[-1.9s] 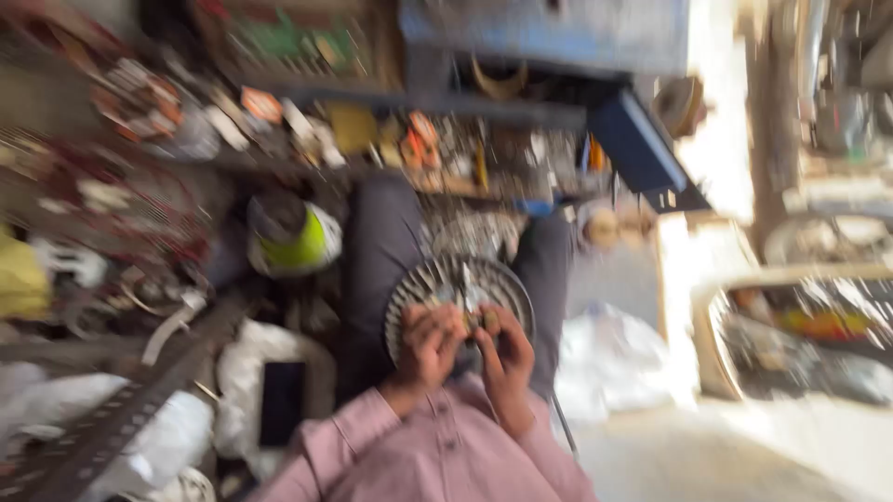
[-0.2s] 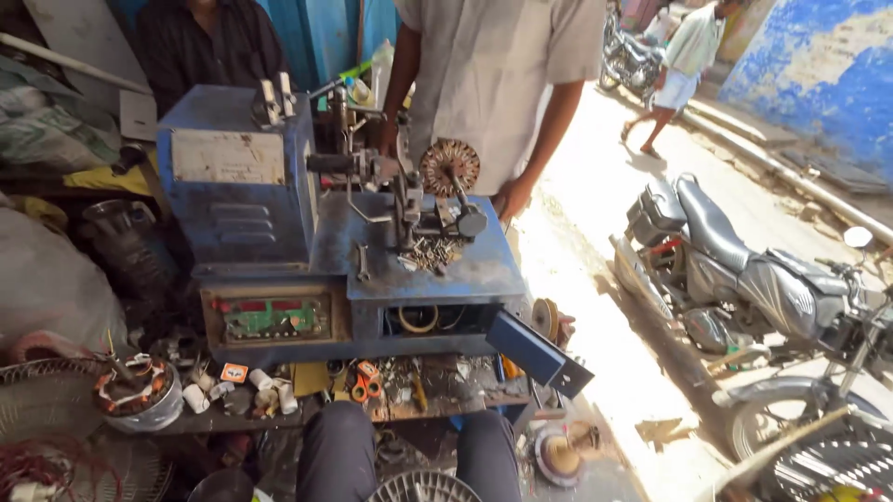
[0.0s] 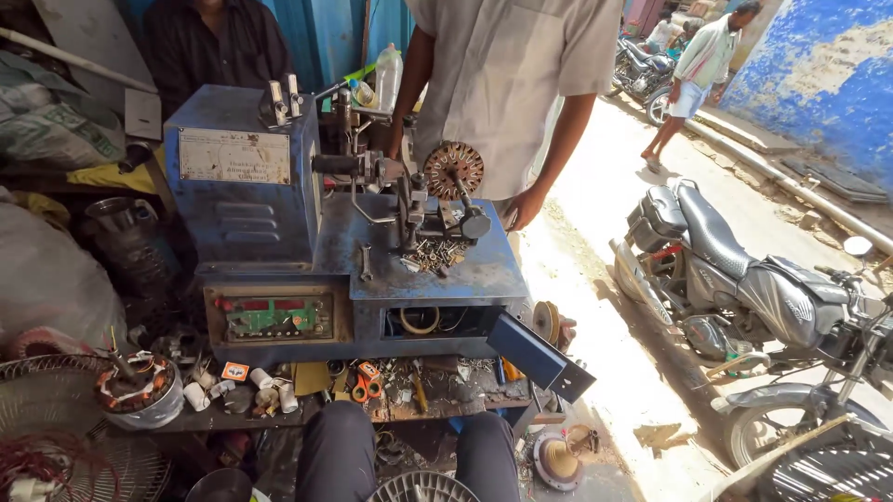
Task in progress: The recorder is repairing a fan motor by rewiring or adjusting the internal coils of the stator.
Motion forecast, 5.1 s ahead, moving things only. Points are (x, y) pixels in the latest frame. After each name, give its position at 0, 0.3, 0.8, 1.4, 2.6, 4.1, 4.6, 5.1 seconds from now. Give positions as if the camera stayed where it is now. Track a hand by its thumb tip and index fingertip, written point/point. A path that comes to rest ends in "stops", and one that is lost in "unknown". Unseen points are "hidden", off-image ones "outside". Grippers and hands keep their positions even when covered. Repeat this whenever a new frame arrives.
thin copper wire: hidden hidden hidden hidden hidden (331, 472) outside (394, 494)

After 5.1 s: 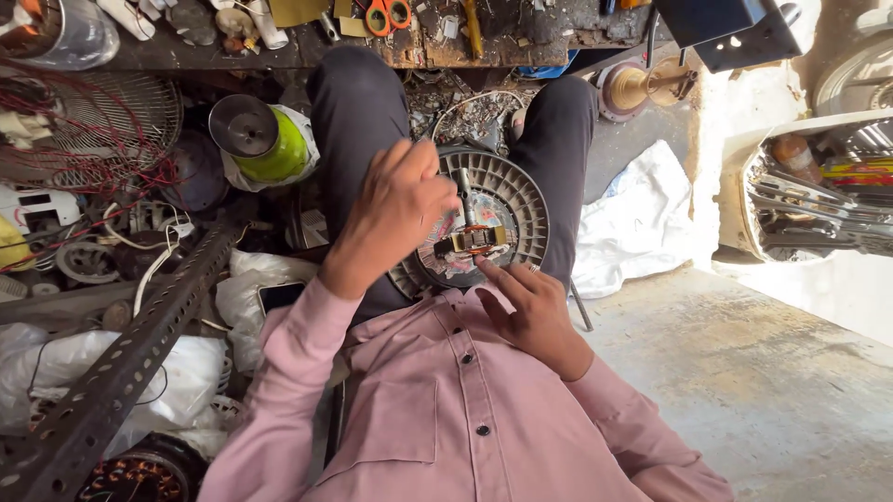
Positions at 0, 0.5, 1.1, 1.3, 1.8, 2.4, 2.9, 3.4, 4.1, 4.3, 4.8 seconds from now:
thin copper wire: (449, 195) (457, 186) (304, 199) (424, 214) (339, 110) (339, 224) (439, 216) (462, 195) (261, 123) (287, 92) (286, 79)
left hand: (458, 198)/(443, 198) (461, 186)/(449, 181) (448, 291)/(443, 288) (438, 221)/(423, 219) (458, 190)/(441, 182) (449, 302)/(471, 278) (446, 219)/(432, 219) (466, 205)/(453, 206) (441, 240)/(428, 241) (449, 209)/(427, 210) (453, 183)/(433, 184)
right hand: (482, 294)/(480, 260) (469, 206)/(466, 207) (477, 269)/(474, 253) (479, 278)/(475, 247) (488, 186)/(500, 192) (492, 223)/(487, 218) (477, 291)/(473, 264) (470, 206)/(463, 202) (486, 279)/(480, 259) (480, 285)/(477, 263) (486, 276)/(487, 256)

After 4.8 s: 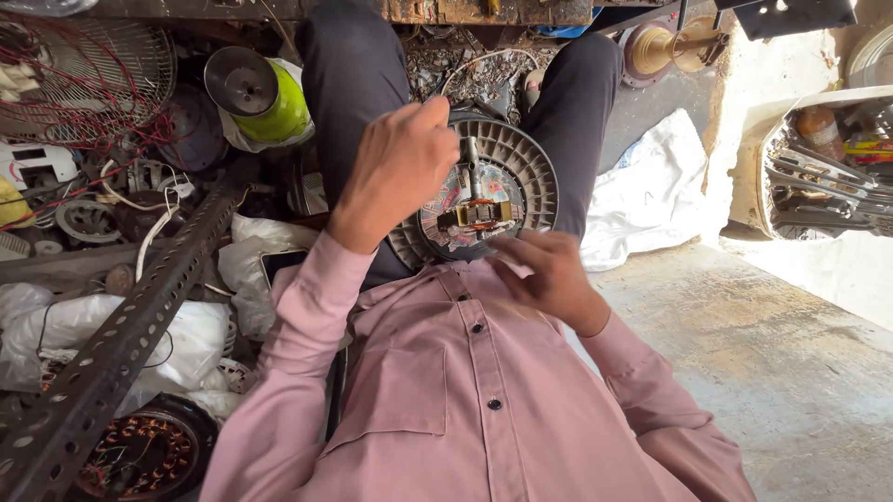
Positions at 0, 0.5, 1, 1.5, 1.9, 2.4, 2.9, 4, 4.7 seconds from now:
thin copper wire: (283, 35) (349, 165) (329, 169) (469, 139) (343, 190) (331, 149) (482, 138) (308, 24) (311, 44)
left hand: (463, 154)/(442, 155) (496, 243)/(486, 232) (458, 254)/(445, 250) (474, 135)/(456, 127) (477, 281)/(483, 241) (455, 198)/(436, 199) (491, 141)/(466, 135) (458, 151)/(443, 142) (454, 157)/(444, 152)
right hand: (496, 253)/(497, 232) (492, 191)/(488, 185) (493, 248)/(487, 233) (479, 162)/(486, 157) (493, 199)/(482, 192) (491, 252)/(491, 226) (477, 157)/(473, 150) (518, 182)/(525, 180) (447, 173)/(462, 152)

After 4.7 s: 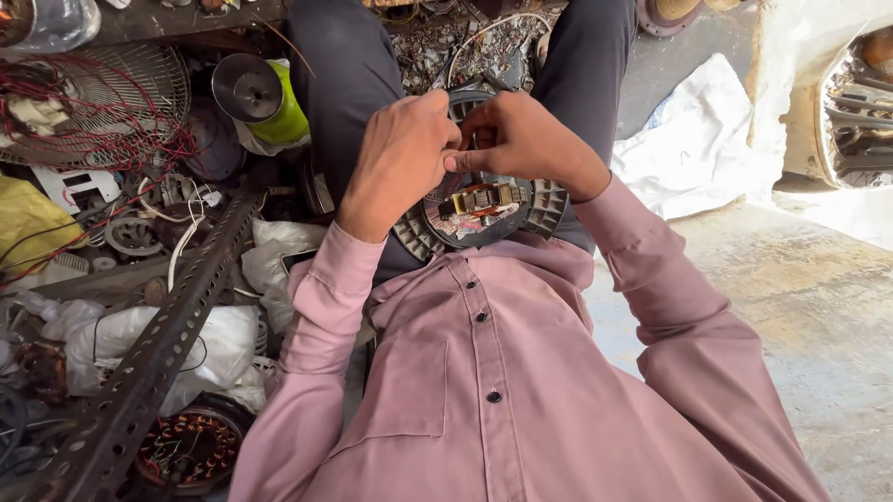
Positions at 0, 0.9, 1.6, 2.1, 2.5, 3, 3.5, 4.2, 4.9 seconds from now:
thin copper wire: (300, 56) (301, 58) (337, 180) (342, 169) (332, 180) (460, 142) (340, 161) (443, 183) (346, 166)
left hand: (457, 150)/(445, 147) (462, 140)/(444, 132) (474, 261)/(496, 219) (487, 252)/(494, 223) (451, 231)/(439, 234) (471, 141)/(444, 135) (494, 239)/(493, 223) (447, 172)/(430, 179) (489, 245)/(497, 233)
right hand: (450, 168)/(466, 144) (496, 146)/(501, 128) (488, 178)/(478, 172) (494, 169)/(486, 163) (498, 231)/(492, 216) (507, 178)/(514, 174) (496, 166)/(488, 163) (497, 248)/(489, 222) (504, 176)/(496, 169)

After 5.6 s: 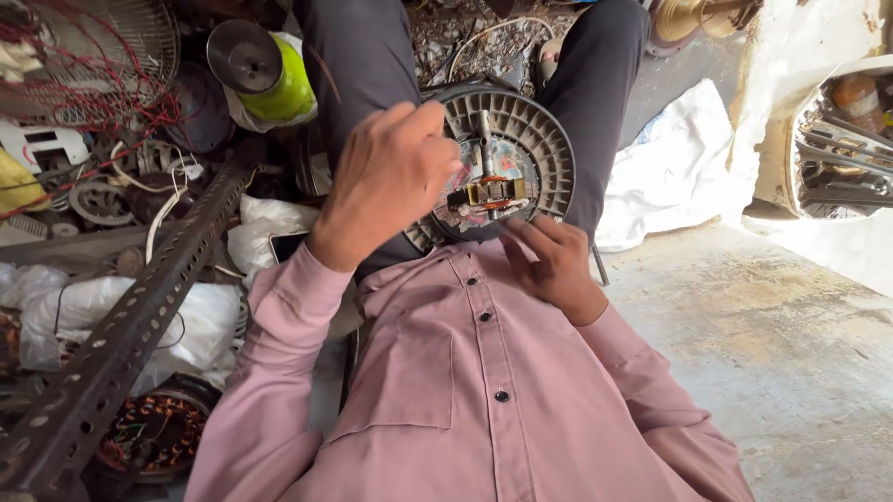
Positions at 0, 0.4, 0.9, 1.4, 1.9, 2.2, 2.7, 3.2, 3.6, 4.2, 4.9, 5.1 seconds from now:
thin copper wire: (326, 75) (348, 79) (359, 63) (365, 55) (355, 68) (460, 116) (350, 157) (335, 162) (457, 144) (345, 111) (322, 140) (459, 118)
left hand: (463, 169)/(446, 172) (461, 191)/(452, 189) (468, 187)/(452, 185) (468, 174)/(465, 166) (462, 142)/(460, 135) (457, 97)/(441, 113) (503, 234)/(506, 226) (468, 232)/(455, 236) (459, 147)/(446, 149) (499, 183)/(493, 187) (457, 192)/(437, 199) (462, 126)/(446, 130)
right hand: (506, 238)/(505, 223) (495, 230)/(495, 216) (497, 226)/(495, 213) (493, 220)/(485, 200) (507, 154)/(514, 149) (476, 152)/(473, 148) (518, 141)/(514, 134) (501, 232)/(494, 213) (492, 242)/(490, 214) (504, 150)/(496, 143) (489, 236)/(489, 208) (495, 234)/(504, 228)

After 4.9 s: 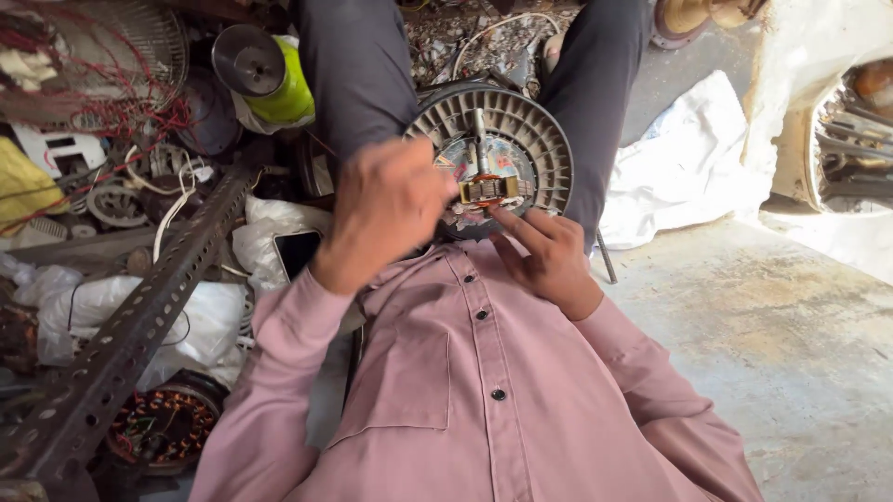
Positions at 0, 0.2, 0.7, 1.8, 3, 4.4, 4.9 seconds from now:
thin copper wire: (324, 146) (458, 120) (363, 143) (489, 108) (467, 134) (316, 30) (390, 97)
left hand: (458, 194)/(438, 200) (461, 128)/(446, 133) (492, 173)/(487, 175) (492, 96)/(481, 94) (473, 131)/(463, 129) (467, 142)/(457, 137) (516, 182)/(508, 185)
right hand: (492, 236)/(491, 208) (497, 234)/(506, 228) (503, 156)/(498, 148) (496, 149)/(512, 151) (501, 236)/(500, 201) (503, 230)/(500, 202) (512, 159)/(506, 152)

